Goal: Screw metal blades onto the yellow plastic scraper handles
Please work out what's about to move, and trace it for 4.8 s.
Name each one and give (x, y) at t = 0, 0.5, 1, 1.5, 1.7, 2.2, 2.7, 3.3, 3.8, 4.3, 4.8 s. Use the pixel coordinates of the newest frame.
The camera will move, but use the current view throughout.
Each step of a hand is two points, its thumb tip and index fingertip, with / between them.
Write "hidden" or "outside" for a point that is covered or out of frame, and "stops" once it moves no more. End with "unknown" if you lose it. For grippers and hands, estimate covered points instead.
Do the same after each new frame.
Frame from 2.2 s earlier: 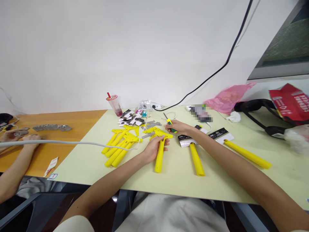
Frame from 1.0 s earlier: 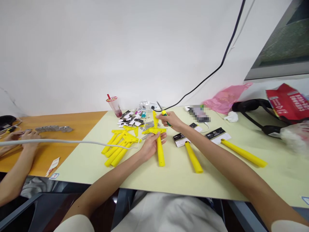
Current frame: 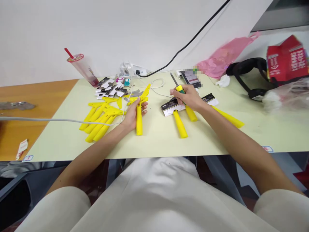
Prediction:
yellow plastic scraper handle: (139, 115) (144, 124) (147, 125) (151, 126) (150, 125) (149, 126) (150, 120) (149, 123) (164, 122) (163, 126) (162, 127)
green and yellow screwdriver: (180, 89) (167, 100) (173, 96) (169, 101) (169, 101) (167, 105) (170, 104) (169, 105) (174, 99) (170, 102) (170, 103)
left hand: (141, 96)/(144, 99) (155, 106)/(156, 112) (158, 110)/(160, 116) (156, 108)/(161, 110) (156, 107)/(160, 110) (157, 108)/(158, 115) (169, 150)/(169, 146) (166, 168)/(174, 168) (174, 169)/(173, 169) (154, 106)/(153, 107) (152, 109)/(151, 109)
right hand: (169, 88)/(173, 95) (157, 101)/(159, 99) (162, 96)/(167, 98) (156, 105)/(162, 106) (157, 106)/(160, 106) (157, 110)/(158, 108) (158, 109)/(162, 108) (158, 108)/(161, 108) (163, 100)/(164, 103) (158, 106)/(161, 107) (159, 106)/(162, 107)

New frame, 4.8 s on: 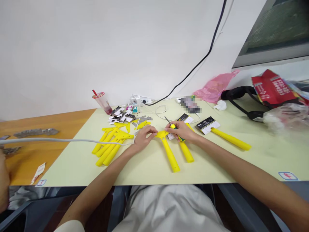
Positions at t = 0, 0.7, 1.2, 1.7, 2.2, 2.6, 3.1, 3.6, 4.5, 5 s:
yellow plastic scraper handle: (168, 150) (169, 150) (170, 150) (172, 135) (178, 130) (176, 135) (175, 142) (173, 145) (177, 144) (181, 138)
green and yellow screwdriver: (173, 127) (173, 127) (173, 127) (173, 128) (174, 131) (175, 134) (177, 138) (174, 139) (175, 138) (176, 128)
left hand: (158, 133)/(157, 133) (158, 135)/(156, 132) (160, 134)/(159, 134) (154, 127)/(156, 125) (156, 129)/(155, 128) (155, 131)/(154, 131) (154, 125)/(154, 126) (161, 130)/(158, 131) (161, 131)/(162, 131) (143, 127)/(140, 128)
right hand: (164, 130)/(166, 131) (163, 130)/(166, 131) (163, 130)/(167, 130) (163, 127)/(165, 131) (170, 120)/(171, 129) (167, 125)/(168, 131) (165, 133)/(166, 137) (163, 136)/(165, 142) (163, 132)/(165, 136) (166, 125)/(170, 130)

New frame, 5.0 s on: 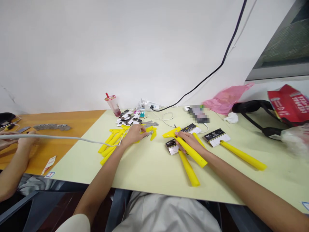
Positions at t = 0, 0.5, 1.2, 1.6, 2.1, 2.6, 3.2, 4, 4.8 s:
yellow plastic scraper handle: (187, 148) (187, 147) (187, 147) (187, 147) (186, 149) (187, 149) (186, 149) (185, 152) (183, 154)
metal scraper blade: (148, 134) (148, 134) (147, 134) (149, 128) (161, 135) (160, 135) (161, 136) (161, 142) (161, 141)
left hand: (149, 132)/(146, 133) (148, 136)/(145, 137) (147, 134)/(145, 137) (151, 126)/(149, 129) (163, 133)/(161, 136) (163, 133)/(161, 135) (163, 134)/(161, 136) (167, 139)/(165, 140) (168, 139)/(166, 140)
right hand: (173, 132)/(177, 138) (173, 132)/(176, 138) (173, 133)/(176, 138) (173, 134)/(177, 141) (172, 136)/(176, 141) (172, 137)/(176, 142) (172, 137)/(178, 143) (168, 140)/(171, 144) (168, 142)/(171, 144)

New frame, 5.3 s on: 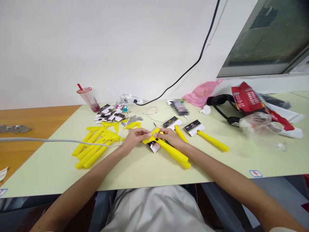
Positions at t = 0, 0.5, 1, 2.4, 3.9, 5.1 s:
yellow plastic scraper handle: (168, 147) (167, 146) (168, 146) (170, 132) (148, 125) (120, 123)
green and yellow screwdriver: (162, 133) (162, 133) (163, 132) (176, 121) (174, 125) (139, 103)
left hand: (153, 135)/(151, 134) (151, 133)/(151, 132) (151, 133)/(150, 132) (177, 138)/(169, 116) (156, 123)/(152, 107) (123, 117)/(120, 110)
right hand: (153, 137)/(154, 135) (154, 137)/(154, 135) (154, 135)/(155, 135) (169, 116)/(171, 120) (169, 114)/(166, 114) (135, 104)/(136, 103)

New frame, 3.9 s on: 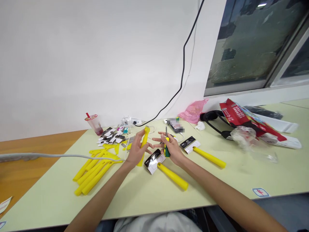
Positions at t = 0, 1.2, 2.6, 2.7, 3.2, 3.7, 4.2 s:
yellow plastic scraper handle: (143, 145) (120, 145) (116, 148) (117, 149) (127, 156) stops
green and yellow screwdriver: (167, 143) (135, 125) (131, 135) (131, 132) (135, 126) stops
left hand: (150, 143)/(146, 128) (122, 139)/(120, 132) (119, 142)/(118, 135) (120, 143)/(120, 136) (131, 149)/(133, 142) (131, 150)/(133, 143) (131, 150)/(133, 144)
right hand: (160, 134)/(159, 133) (131, 127)/(133, 126) (128, 138)/(129, 136) (129, 134)/(130, 132) (132, 128)/(134, 126) stops

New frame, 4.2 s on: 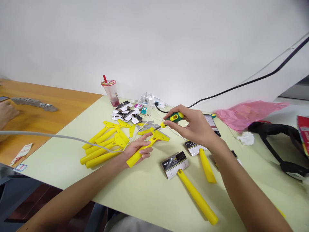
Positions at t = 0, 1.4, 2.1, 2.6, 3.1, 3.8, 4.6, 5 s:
green and yellow screwdriver: (170, 121) (168, 124) (168, 127) (170, 125) (170, 126) (169, 131) (164, 124) (164, 122)
right hand: (166, 122)/(167, 118) (165, 126)/(165, 122) (168, 131)/(164, 127) (169, 129)/(167, 125) (169, 129)/(166, 126) (166, 136)/(163, 135) (164, 129)/(160, 124) (161, 126)/(158, 119)

